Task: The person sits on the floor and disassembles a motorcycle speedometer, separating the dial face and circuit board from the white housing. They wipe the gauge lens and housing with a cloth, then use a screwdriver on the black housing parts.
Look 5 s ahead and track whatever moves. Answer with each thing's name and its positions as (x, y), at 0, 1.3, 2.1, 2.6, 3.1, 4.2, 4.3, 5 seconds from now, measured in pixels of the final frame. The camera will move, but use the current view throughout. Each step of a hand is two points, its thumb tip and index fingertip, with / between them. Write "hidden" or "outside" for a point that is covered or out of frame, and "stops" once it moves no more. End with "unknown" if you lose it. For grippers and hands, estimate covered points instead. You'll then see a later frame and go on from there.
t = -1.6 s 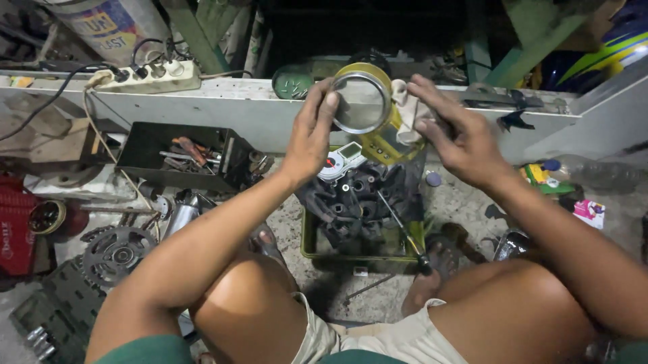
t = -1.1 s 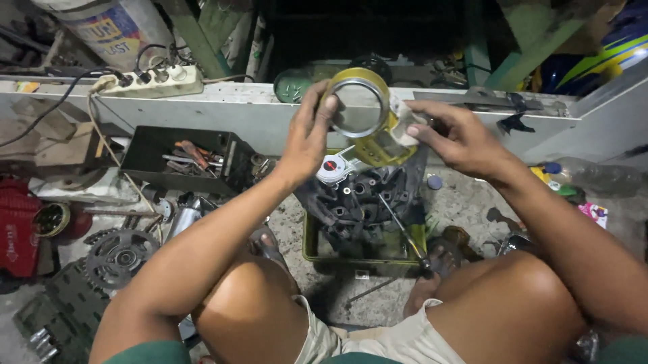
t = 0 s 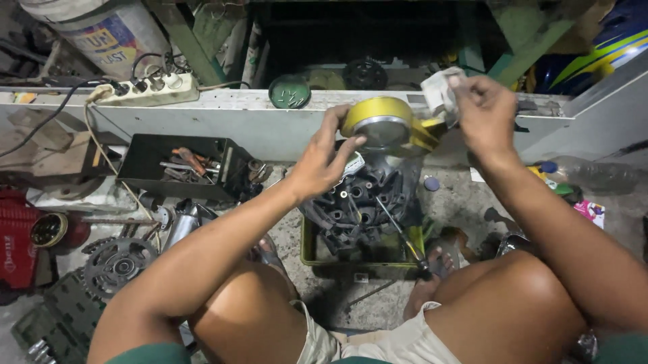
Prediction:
yellow speedometer cover with lens: (390, 126) (381, 122) (374, 111) (385, 137) (383, 138) (357, 116) (356, 113) (333, 70)
white wiping cloth: (441, 93) (433, 66) (437, 98) (427, 113) (433, 110) (455, 98) (473, 84) (414, 121)
left hand: (359, 137)/(353, 111) (362, 142)/(355, 141) (353, 125)/(347, 98) (374, 147)/(363, 115) (366, 142)/(359, 112) (314, 104)/(325, 103) (309, 101)/(322, 102) (299, 89)/(304, 74)
right hand: (455, 83)/(453, 89) (443, 79)/(416, 71) (457, 97)/(444, 80) (416, 116)/(429, 106) (419, 121)/(430, 107) (456, 98)/(459, 69) (469, 84)/(479, 60) (443, 97)/(440, 73)

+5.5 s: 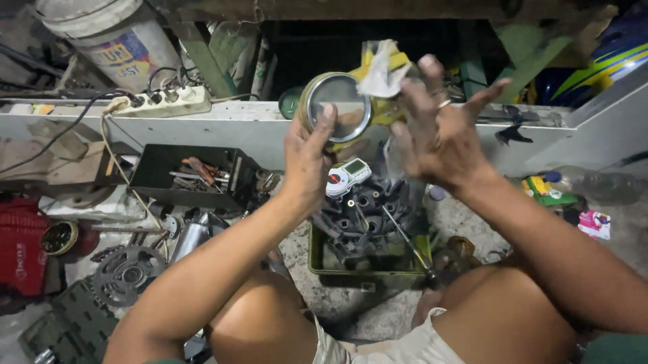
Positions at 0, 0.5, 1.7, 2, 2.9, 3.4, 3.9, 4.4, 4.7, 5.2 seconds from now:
yellow speedometer cover with lens: (354, 99) (362, 105) (384, 116) (380, 119) (381, 122) (379, 129) (382, 129) (361, 137) (359, 132) (359, 147)
white wiping cloth: (385, 73) (391, 100) (388, 176) (389, 175) (389, 169) (382, 184) (387, 182) (383, 152) (365, 163) (397, 116)
left hand: (330, 113)/(332, 99) (330, 111)/(332, 100) (336, 113)/(350, 106) (336, 115)/(345, 103) (346, 124)/(349, 124) (347, 125)/(348, 124) (354, 126)/(349, 118) (343, 118)/(364, 123) (347, 138)/(354, 127) (339, 127)/(363, 134)
right hand: (396, 124)/(403, 81) (425, 112)/(418, 93) (452, 123)/(433, 84) (451, 130)/(440, 93) (440, 119)/(434, 87) (439, 125)/(437, 91) (436, 135)/(426, 91) (373, 182)/(386, 135) (369, 196)/(371, 170) (407, 176)/(393, 121)

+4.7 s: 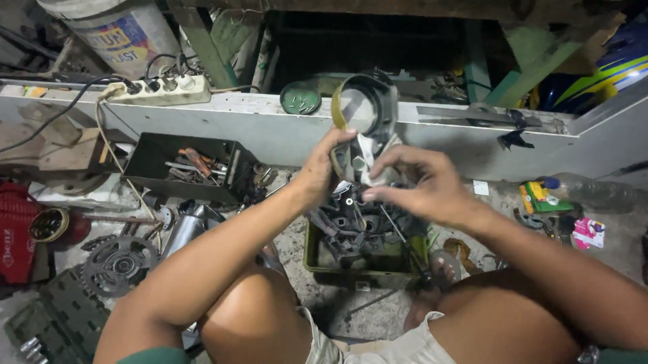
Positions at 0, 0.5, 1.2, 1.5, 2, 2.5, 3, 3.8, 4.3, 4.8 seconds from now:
yellow speedometer cover with lens: (364, 126) (365, 142) (364, 135) (367, 133) (359, 135) (365, 138) (365, 142) (357, 138) (349, 130) (338, 121)
white wiping cloth: (371, 160) (405, 112) (373, 170) (376, 173) (365, 187) (400, 136) (399, 144) (410, 147) (356, 187) (357, 203)
left hand: (352, 133)/(360, 121) (345, 121)/(369, 129) (354, 122)/(365, 117) (362, 121)/(368, 114) (356, 118)/(359, 115) (361, 118)/(366, 114) (365, 126)/(371, 117) (350, 118)/(360, 120) (343, 114)/(345, 109) (331, 105)/(338, 102)
right hand: (373, 193)/(376, 167) (415, 175)/(401, 116) (380, 155)/(383, 120) (378, 153)/(378, 147) (386, 171)/(382, 165) (416, 132)/(408, 120) (403, 141)/(400, 137) (427, 143)/(426, 125) (364, 192)/(360, 184) (374, 199)/(370, 188)

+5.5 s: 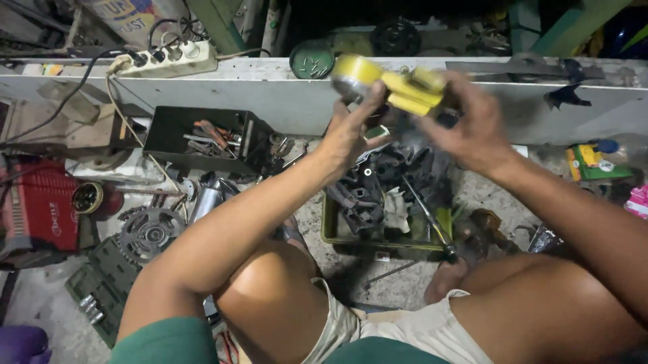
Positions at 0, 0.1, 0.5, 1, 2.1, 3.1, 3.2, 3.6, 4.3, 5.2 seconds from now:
yellow speedometer cover with lens: (390, 87) (417, 65) (446, 47) (444, 78) (419, 130) (418, 131) (417, 130) (389, 164) hidden hidden
speedometer unit with white dial and dark back: (375, 136) (375, 136) (376, 140) (364, 140) (391, 142) (391, 143) (391, 148) (372, 145) (390, 138) (407, 139)
left hand: (374, 93)/(374, 91) (362, 100)/(368, 102) (364, 138)/(345, 146) (348, 136)/(340, 149) (358, 139)/(371, 127) (385, 148)/(374, 124) (383, 153)/(373, 123) (326, 187)/(345, 148) (320, 149)/(358, 119) (399, 153)/(392, 136)
right hand: (419, 117)/(428, 71) (443, 97)/(457, 51) (464, 74)/(489, 23) (475, 82)/(497, 44) (450, 122)/(450, 93) (444, 135)/(452, 103) (450, 144)/(451, 101) (425, 174)/(427, 126) (449, 162)/(434, 151) (445, 161)/(447, 118)

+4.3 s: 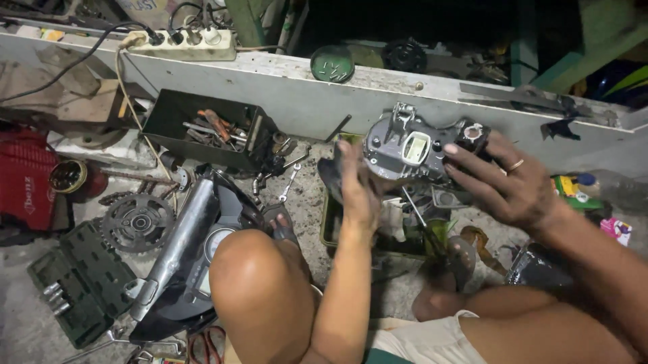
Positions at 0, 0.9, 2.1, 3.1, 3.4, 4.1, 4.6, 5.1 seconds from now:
speedometer unit with white dial and dark back: (420, 147) (422, 155) (352, 126) (387, 146) (407, 165) (472, 138) (448, 125) (457, 130)
small screw: hidden hidden hidden (456, 127) (482, 136) (525, 128) (555, 95) (513, 107)
left hand: (339, 151)/(373, 128) (412, 165)/(403, 149) (352, 133)/(336, 116) (383, 152)/(371, 129) (393, 155)/(392, 147) (470, 128)/(454, 109) (448, 113)/(438, 109) (451, 121)/(443, 114)
right hand: (462, 178)/(450, 166) (451, 178)/(456, 138) (339, 61)/(342, 52) (465, 135)/(469, 125) (491, 151)/(486, 136) (534, 136)/(543, 121) (558, 104)/(564, 85) (519, 118)/(520, 95)

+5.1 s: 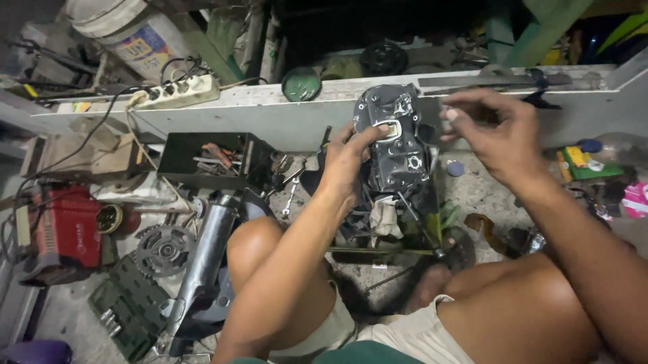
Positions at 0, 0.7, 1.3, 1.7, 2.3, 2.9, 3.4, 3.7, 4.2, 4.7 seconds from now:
speedometer unit with white dial and dark back: (392, 139) (348, 175) (320, 185) (362, 160) (347, 181) (359, 170) (368, 161) (335, 170) (338, 143) (371, 136)
black motorcycle headlight cowl: (218, 293) (218, 293) (211, 284) (206, 268) (196, 259) (125, 224) (141, 205) (144, 217) (162, 222) (162, 222)
left hand: (380, 133)/(380, 125) (316, 189)/(328, 186) (241, 235)/(227, 226) (204, 255)/(182, 256) (188, 278)/(189, 279) (94, 191)/(82, 218) (121, 165)/(94, 162) (136, 174)/(115, 179) (268, 234)/(246, 201) (293, 238)/(268, 204)
right hand: (451, 118)/(448, 95) (365, 155)/(364, 148) (327, 164)/(324, 153) (406, 285)/(394, 286) (355, 158)/(352, 147) unknown

